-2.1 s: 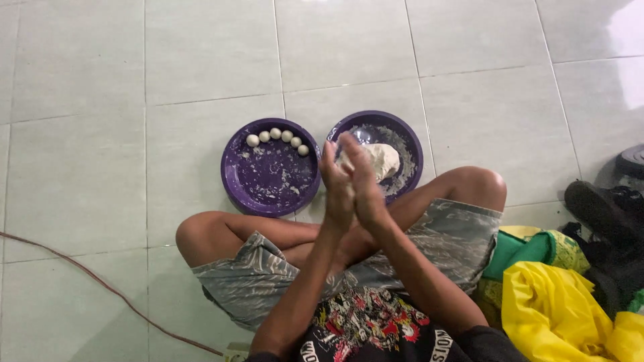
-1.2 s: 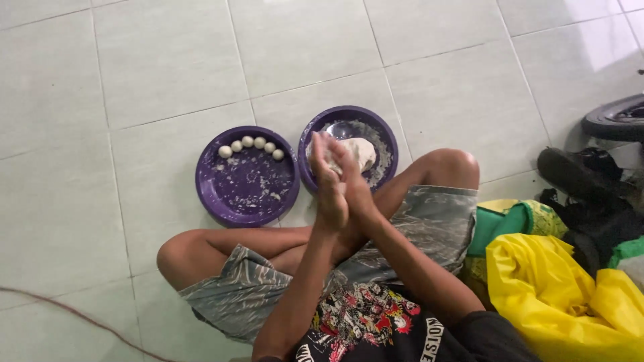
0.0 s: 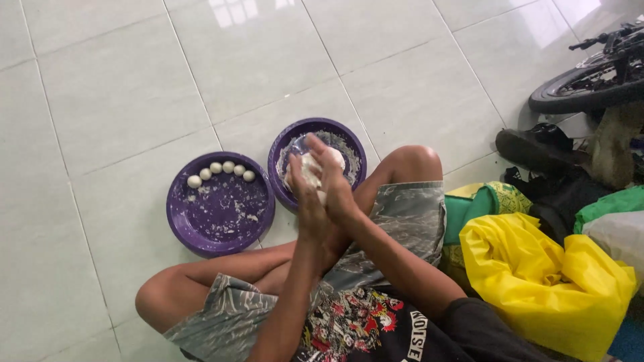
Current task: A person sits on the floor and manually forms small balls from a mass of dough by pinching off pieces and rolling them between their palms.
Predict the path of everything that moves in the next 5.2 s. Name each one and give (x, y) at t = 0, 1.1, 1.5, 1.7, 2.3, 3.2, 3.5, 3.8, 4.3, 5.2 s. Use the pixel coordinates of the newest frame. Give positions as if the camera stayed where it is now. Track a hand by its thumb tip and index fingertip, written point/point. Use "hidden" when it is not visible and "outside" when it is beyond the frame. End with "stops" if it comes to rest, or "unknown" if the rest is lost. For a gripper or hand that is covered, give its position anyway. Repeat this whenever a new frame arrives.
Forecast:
small white dough ball: (322, 197) (290, 204) (277, 207) (280, 207) (289, 205) (273, 203) (281, 209) (287, 214) (281, 212) hidden
left hand: (314, 187)/(300, 158) (307, 180)/(281, 159) (253, 186)/(233, 157) (236, 181)/(224, 153) (274, 192)/(258, 162) (273, 203)/(255, 170) (271, 213)/(253, 176) (276, 206)/(261, 171) (271, 207)/(259, 171) (264, 204)/(248, 166)
right hand: (321, 151)/(305, 133) (316, 153)/(296, 135) (276, 171)/(258, 156) (277, 162)/(259, 143) (277, 171)/(260, 153) (277, 189)/(261, 170) (277, 185)/(262, 166) (288, 169)/(268, 146) (291, 170)/(266, 148) (282, 188)/(263, 172)

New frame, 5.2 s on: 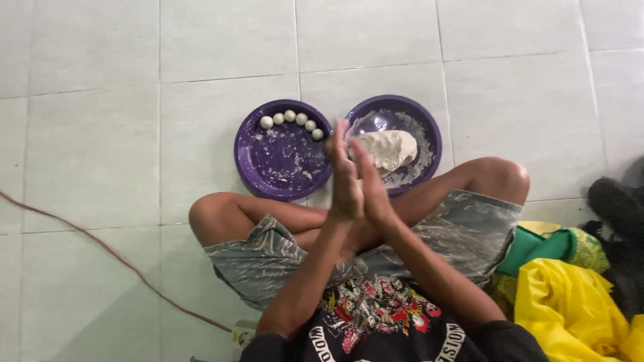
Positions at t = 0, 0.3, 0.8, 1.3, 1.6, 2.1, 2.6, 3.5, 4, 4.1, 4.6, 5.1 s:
small white dough ball: hidden hidden hidden (364, 161) (372, 137) (346, 146) (343, 168) (343, 156) (329, 153) (329, 154) (327, 133) (306, 138)
left hand: (350, 162)/(344, 121) (355, 165)/(346, 130) (348, 157)/(344, 126) (332, 149)/(322, 123) (362, 157)/(348, 123) (337, 146)/(353, 160) (333, 171)/(326, 149) (325, 162)/(326, 150) (328, 163)/(324, 148) (326, 162)/(324, 150) (322, 154)/(310, 142) (312, 153)/(303, 141)
right hand: (370, 154)/(354, 133) (368, 155)/(352, 138) (364, 157)/(349, 152) (377, 158)/(366, 140) (373, 139)/(378, 113) (380, 140)/(370, 122) (352, 157)/(341, 153) (347, 154)/(341, 143) (334, 153)/(332, 149) (336, 151)/(331, 150) (340, 151)/(335, 148) (342, 155)/(337, 151)

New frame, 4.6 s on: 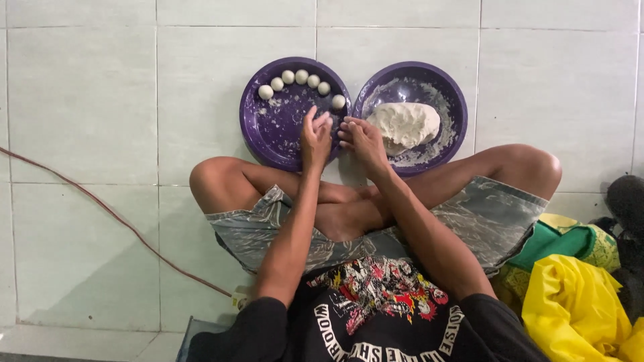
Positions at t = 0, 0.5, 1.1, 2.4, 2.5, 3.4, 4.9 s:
small white dough ball: (338, 102) (314, 104) (331, 99) (324, 85) stops
small piece of white dough: hidden hidden hidden (392, 135) (395, 136) (426, 105) (334, 137)
left hand: (332, 124)/(318, 110) (320, 122)/(311, 107) (327, 120)/(323, 97) (366, 148)/(359, 123) (366, 148)/(359, 122) (370, 145)/(360, 120) (309, 109)/(347, 134)
right hand: (352, 124)/(346, 119) (354, 128)/(348, 122) (356, 133)/(349, 126) (401, 128)/(397, 118) (404, 129)/(403, 118) (433, 102)/(423, 90) (384, 127)/(387, 121)

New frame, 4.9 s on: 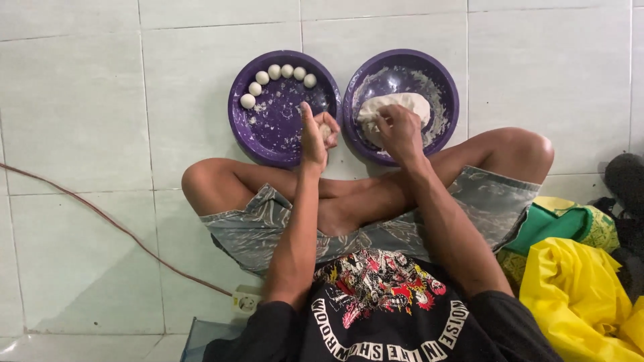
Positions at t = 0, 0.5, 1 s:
left hand: (298, 106)/(338, 129) (347, 112)/(360, 126) (350, 121)/(351, 108)
right hand: (376, 119)/(379, 113) (346, 143)/(341, 136) (385, 120)/(378, 109)

